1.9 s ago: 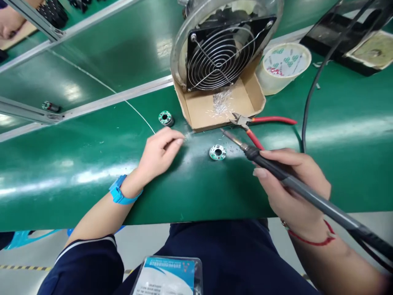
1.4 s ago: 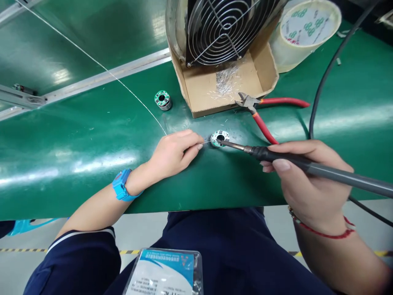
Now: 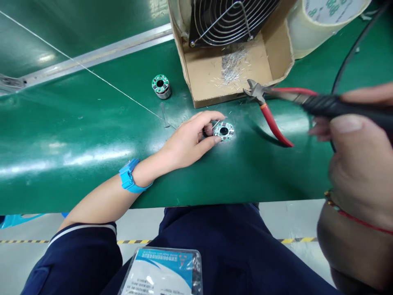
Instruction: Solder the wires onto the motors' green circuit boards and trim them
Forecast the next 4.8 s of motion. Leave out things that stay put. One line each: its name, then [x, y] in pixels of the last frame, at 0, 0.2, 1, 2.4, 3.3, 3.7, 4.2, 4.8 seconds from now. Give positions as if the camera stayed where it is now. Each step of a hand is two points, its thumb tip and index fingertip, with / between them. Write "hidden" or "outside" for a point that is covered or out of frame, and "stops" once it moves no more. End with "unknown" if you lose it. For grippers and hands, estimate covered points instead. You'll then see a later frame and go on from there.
soldering iron: hidden hidden [295, 124] hidden [281, 136] [275, 140] [291, 137] [229, 135]
red-handled cutters: [269, 100] [269, 100] [254, 143] [267, 96] stops
solder wire: [141, 105] [140, 103] [141, 101] [92, 66] [135, 113] [137, 114] [137, 108] [126, 112]
motor with green circuit board: [223, 131] [222, 131] [220, 136] [25, 41] stops
motor with green circuit board: [161, 86] [161, 86] [161, 86] [157, 87] [230, 156] [231, 157] [218, 146] [217, 128]
left hand: [215, 139]/[224, 121] [218, 143]/[224, 116] [225, 149]/[221, 130] [164, 95]/[161, 75] [237, 176]/[237, 145] [241, 178]/[235, 148] [227, 163]/[222, 139] [196, 137]/[199, 122]

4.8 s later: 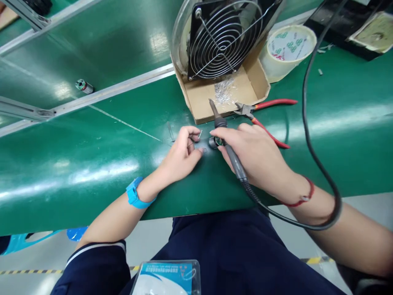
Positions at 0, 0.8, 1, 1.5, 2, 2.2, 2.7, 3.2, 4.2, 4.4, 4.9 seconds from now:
soldering iron: [227, 146] [285, 160] [283, 156] [283, 150] [309, 98] [293, 106] [275, 134] [285, 117] [302, 103] [306, 99] [293, 99]
red-handled cutters: [255, 114] [255, 114] [255, 114] [255, 114] [255, 114] [256, 113] [247, 149] [252, 126] [249, 113] stops
solder wire: [141, 132] [154, 119] [156, 117] [154, 126] [153, 126] [152, 126] [152, 127] [152, 125] [92, 68] [95, 70] [78, 76]
motor with green circuit board: [217, 141] [217, 142] [217, 142] [216, 143] [216, 143] [215, 144] [213, 150] [211, 147] [144, 47] [142, 39] [102, 30]
left hand: [200, 149]/[201, 136] [201, 148]/[208, 151] [203, 148]/[211, 149] [209, 150]/[218, 135] [214, 152]/[218, 131] [214, 152]/[220, 136] [221, 158]/[215, 143] [219, 154]/[215, 138] [149, 71]/[143, 62] [145, 56]/[138, 52] [136, 82]/[134, 81]
right hand: [220, 147]/[210, 136] [267, 157]/[262, 148] [269, 153]/[264, 143] [267, 148]/[261, 142] [292, 100]/[288, 77] [249, 143]/[273, 97] [255, 154]/[254, 138] [254, 133]/[265, 119] unknown

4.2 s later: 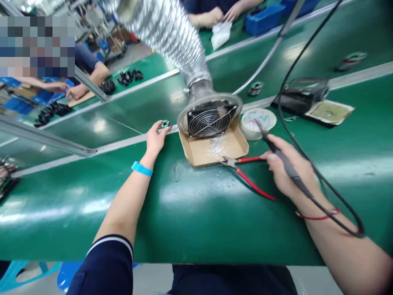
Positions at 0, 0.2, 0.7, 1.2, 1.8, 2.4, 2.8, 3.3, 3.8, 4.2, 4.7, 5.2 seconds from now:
soldering iron: [277, 162] [280, 159] [271, 157] [278, 160] [278, 160] [276, 161] [276, 161] [275, 160] [275, 158] [275, 157] [293, 165] [244, 199]
solder wire: [132, 129] [133, 128] [123, 132] [135, 144] [134, 144] [133, 144] [133, 144] [133, 144] [145, 144] [148, 124] [138, 164] [155, 179]
motor with green circuit board: [164, 125] [163, 119] [102, 144] stops
motor with green circuit board: [256, 88] [256, 88] [256, 88] [256, 88] [256, 88] [256, 88] [256, 88] [256, 88] [256, 88] [173, 111] [175, 172] [215, 207]
left hand: [167, 129]/[164, 123] [166, 119]/[161, 116] [157, 134]/[156, 133] [162, 137]/[166, 137] [163, 138]/[168, 137] [163, 138]/[168, 137] [163, 138]/[168, 137] [164, 137]/[168, 139] [175, 126]/[175, 126] [183, 112]/[180, 110] [182, 177]/[183, 165] [219, 223]/[223, 198]

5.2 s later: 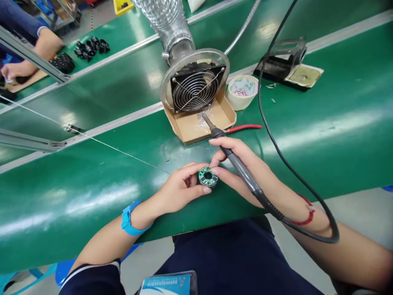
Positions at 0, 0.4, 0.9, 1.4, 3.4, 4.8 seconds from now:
soldering iron: [236, 162] [234, 165] [225, 161] [231, 169] hidden [242, 128]
solder wire: [141, 161] [149, 166] [141, 157] [144, 148] [147, 153] [145, 151]
motor with green circuit board: [208, 177] [209, 183] [205, 171] [199, 164] [204, 163] [190, 161]
left hand: [213, 190]/[214, 168] [215, 197]/[217, 176] [209, 182]/[208, 167] [186, 161]/[190, 166] [196, 165]/[195, 149] [200, 167]/[194, 149]
right hand: [214, 169]/[210, 144] [211, 172]/[204, 149] [203, 175]/[206, 148] [216, 168]/[208, 148] unknown

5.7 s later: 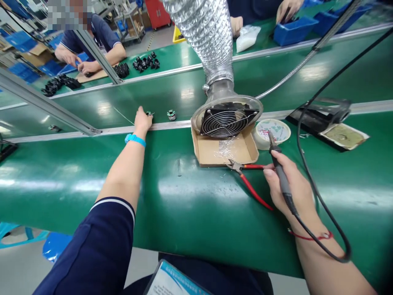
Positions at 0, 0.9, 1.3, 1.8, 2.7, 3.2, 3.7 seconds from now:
soldering iron: [281, 174] [261, 201] [248, 197] [245, 200] [221, 195] [218, 198] [265, 227]
solder wire: [125, 117] [162, 166] [166, 173] [168, 174] [165, 161] [164, 162] [169, 156]
motor with green circuit board: [149, 116] [217, 200] [218, 207] [219, 211] [213, 191] [209, 190] [215, 190]
left hand: [153, 116]/[144, 106] [217, 212]/[220, 194] [217, 220]/[228, 198] [219, 224]/[228, 205] [207, 192]/[215, 185] [206, 192]/[212, 183] [201, 185]/[202, 190]
right hand: [264, 171]/[270, 152] [237, 197]/[238, 175] [225, 200]/[223, 173] [223, 200]/[220, 180] [216, 196]/[210, 183] [217, 195]/[210, 183] [251, 220]/[250, 208]

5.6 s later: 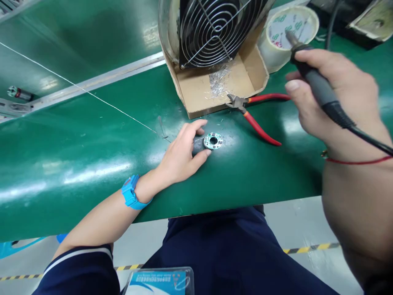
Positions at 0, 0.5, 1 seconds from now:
soldering iron: hidden [284, 112] [271, 139]
red-handled cutters: [247, 107] [250, 121] [242, 152]
left hand: [205, 152]/[209, 124] [214, 154]/[214, 137] [217, 158]/[212, 142]

